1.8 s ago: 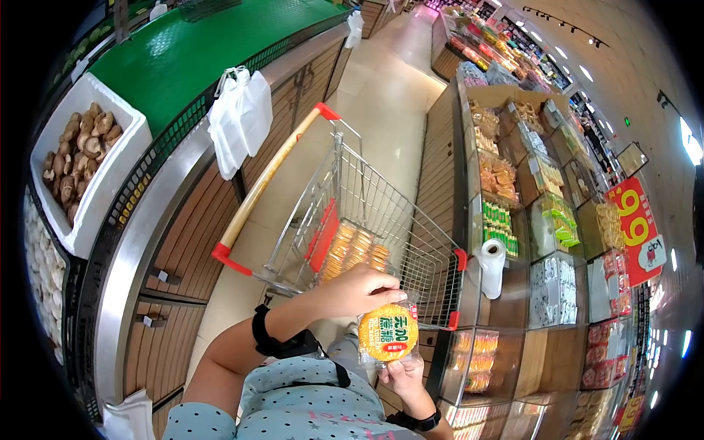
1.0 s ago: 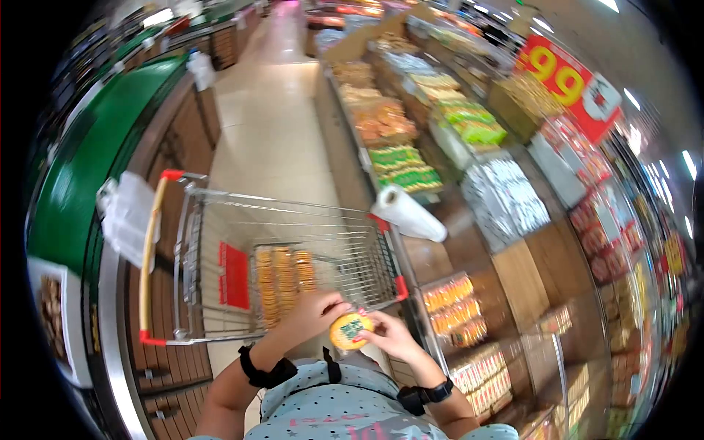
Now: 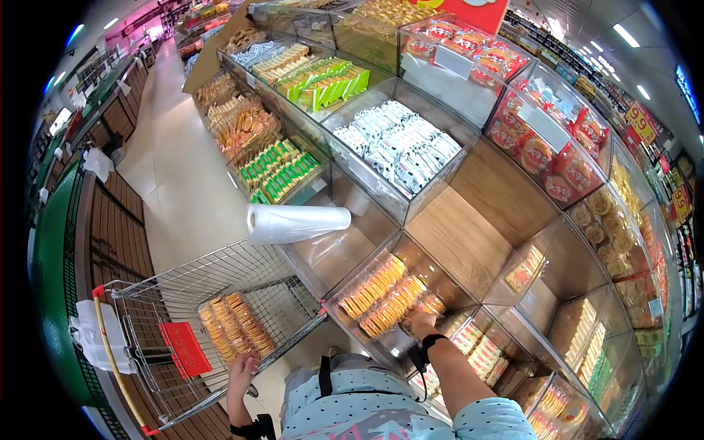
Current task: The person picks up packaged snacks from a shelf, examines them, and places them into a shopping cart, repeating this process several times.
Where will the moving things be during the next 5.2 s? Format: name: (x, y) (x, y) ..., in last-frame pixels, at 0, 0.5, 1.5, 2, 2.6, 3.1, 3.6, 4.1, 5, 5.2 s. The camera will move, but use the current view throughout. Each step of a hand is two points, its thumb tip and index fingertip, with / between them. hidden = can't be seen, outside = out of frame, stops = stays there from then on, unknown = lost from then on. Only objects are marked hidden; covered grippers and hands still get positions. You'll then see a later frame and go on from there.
round yellow cracker packet: hidden hidden hidden hidden (214, 292) (220, 291) (212, 287) (183, 308) outside outside
left hand: (250, 358)/(253, 357) (256, 361)/(259, 362) (204, 390)/(199, 384) (183, 390)/(181, 383) (182, 386)/(181, 385) (185, 389)/(185, 388) (185, 389)/(186, 388) (184, 389)/(186, 389) outside/(147, 432) (131, 430)/(130, 418)
right hand: (413, 320)/(414, 317) (411, 321)/(415, 321) (394, 325)/(399, 317) (253, 336)/(249, 329) (230, 301)/(231, 298) (230, 288)/(233, 286) (223, 285)/(224, 283) (197, 308)/(196, 306) (157, 438)/(163, 439) (156, 436)/(161, 439)

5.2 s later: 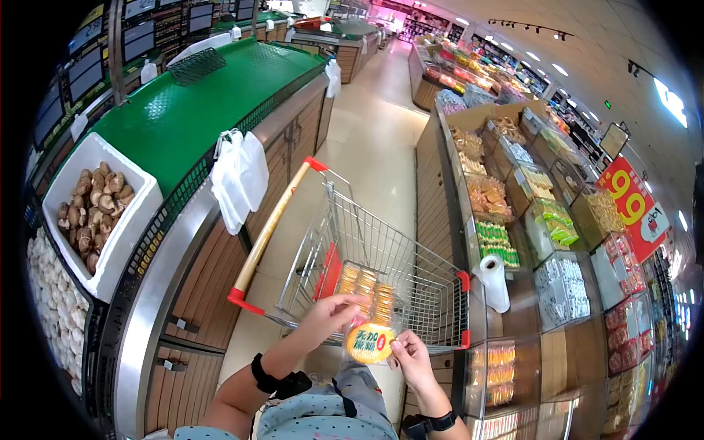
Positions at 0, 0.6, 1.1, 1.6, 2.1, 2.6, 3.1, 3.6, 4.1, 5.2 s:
round yellow cracker packet: (371, 342) (374, 337) (439, 337) (449, 330) (475, 360) (505, 392) (496, 393) (491, 394) hidden hidden
left hand: (360, 314)/(369, 304) (372, 308)/(367, 324) (451, 306)/(438, 327) (461, 300)/(448, 318) (455, 346)/(455, 341) (404, 355)/(402, 352) (401, 376)/(398, 374) (405, 373)/(402, 371) (386, 368)/(384, 365) (344, 309)/(347, 301)
right hand: (394, 342)/(396, 347) (390, 360)/(389, 369) (440, 368)/(428, 370) (441, 358)/(438, 358) (473, 366)/(476, 359) (502, 392)/(502, 394) (491, 397)/(495, 398) (480, 394)/(482, 397) (487, 389)/(490, 391) (404, 285)/(402, 289)

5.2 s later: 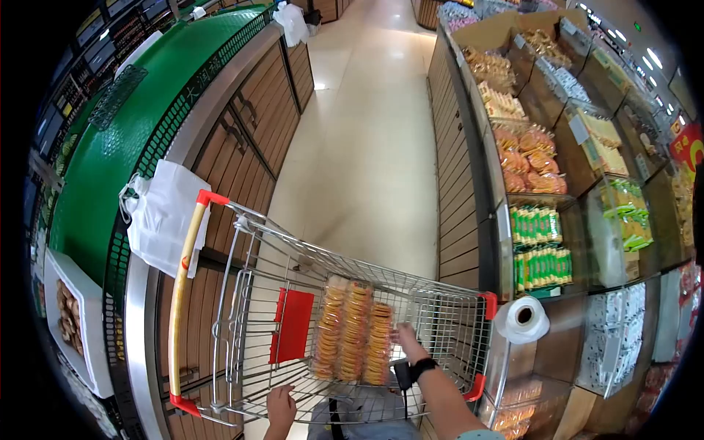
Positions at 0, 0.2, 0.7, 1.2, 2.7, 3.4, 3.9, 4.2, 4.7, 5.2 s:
round yellow cracker packet: (382, 310) (382, 310) (383, 310) (364, 320) outside outside outside outside outside outside
left hand: (290, 398)/(292, 390) (290, 395)/(297, 387) (292, 392)/(296, 384) (307, 376)/(309, 370) outside outside outside outside outside outside
right hand: (398, 323)/(397, 324) (394, 312)/(393, 320) (390, 306)/(388, 311) (376, 328)/(380, 327) outside outside outside outside outside outside

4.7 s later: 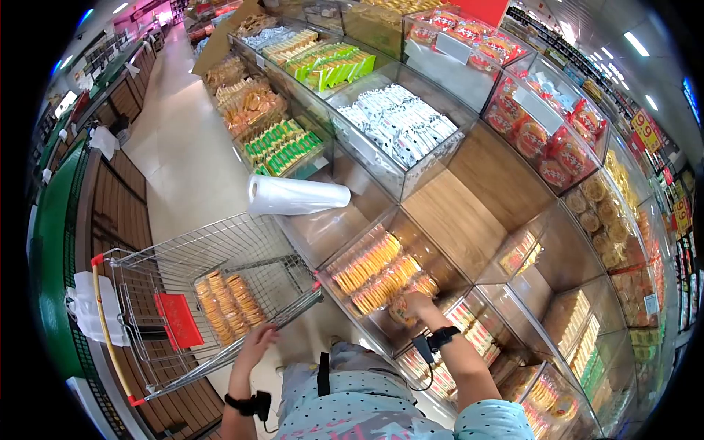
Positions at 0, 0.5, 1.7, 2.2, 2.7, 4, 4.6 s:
round yellow cracker packet: hidden hidden hidden hidden (217, 275) (204, 288) (350, 394)
left hand: (271, 332)/(274, 328) (230, 383)/(236, 381) (225, 364)/(230, 362) (186, 348)/(185, 344) (185, 349)/(184, 341) (178, 319)/(181, 315) (328, 407)/(324, 401)
right hand: (407, 315)/(405, 302) (392, 311)/(399, 309) (378, 320)/(382, 319) (328, 290)/(330, 280) (221, 272)/(227, 272) (216, 303)/(216, 296) (392, 401)/(391, 391)

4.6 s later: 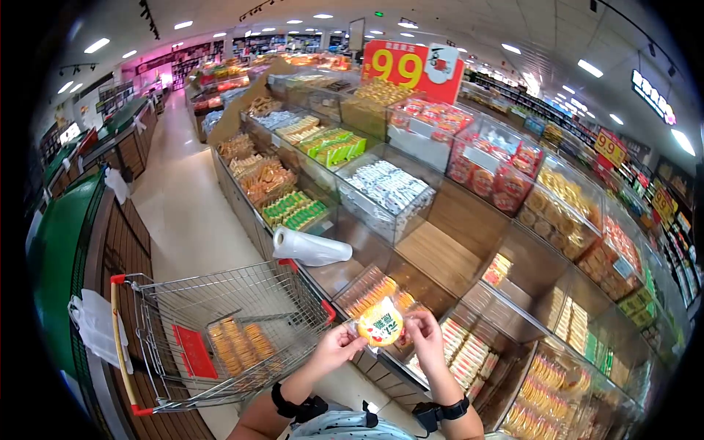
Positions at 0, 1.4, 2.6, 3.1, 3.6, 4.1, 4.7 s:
round yellow cracker packet: (381, 324) (385, 347) (315, 305) (397, 333) (393, 338) (391, 348) hidden
left hand: (366, 340)/(362, 339) (377, 370)/(377, 376) (281, 304)/(283, 293) (268, 318)/(265, 312) (280, 332)/(276, 325) (272, 338)/(267, 330) (232, 353)/(229, 345)
right hand: (410, 322)/(408, 318) (404, 316)/(398, 327) (320, 307)/(324, 301) (397, 331)/(400, 331) (390, 340)/(391, 341) (385, 354)/(392, 345) (390, 329)/(393, 326)

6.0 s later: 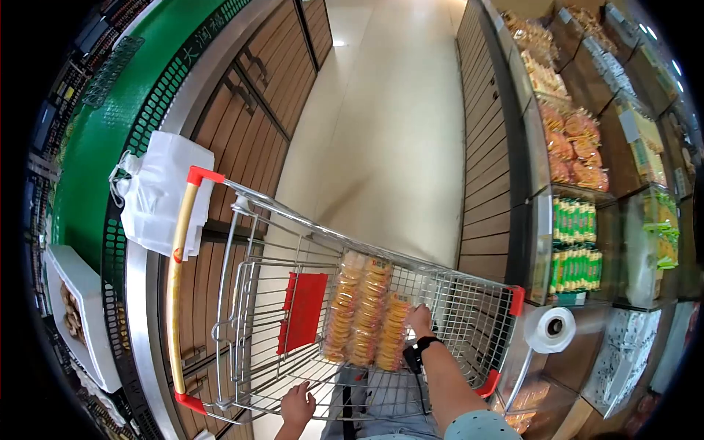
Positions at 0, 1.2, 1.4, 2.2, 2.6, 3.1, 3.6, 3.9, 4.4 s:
round yellow cracker packet: (400, 307) outside outside hidden hidden hidden hidden hidden hidden
left hand: (310, 395)/(307, 386) outside/(277, 433) outside unknown
right hand: (412, 307)/(419, 309) outside outside unknown

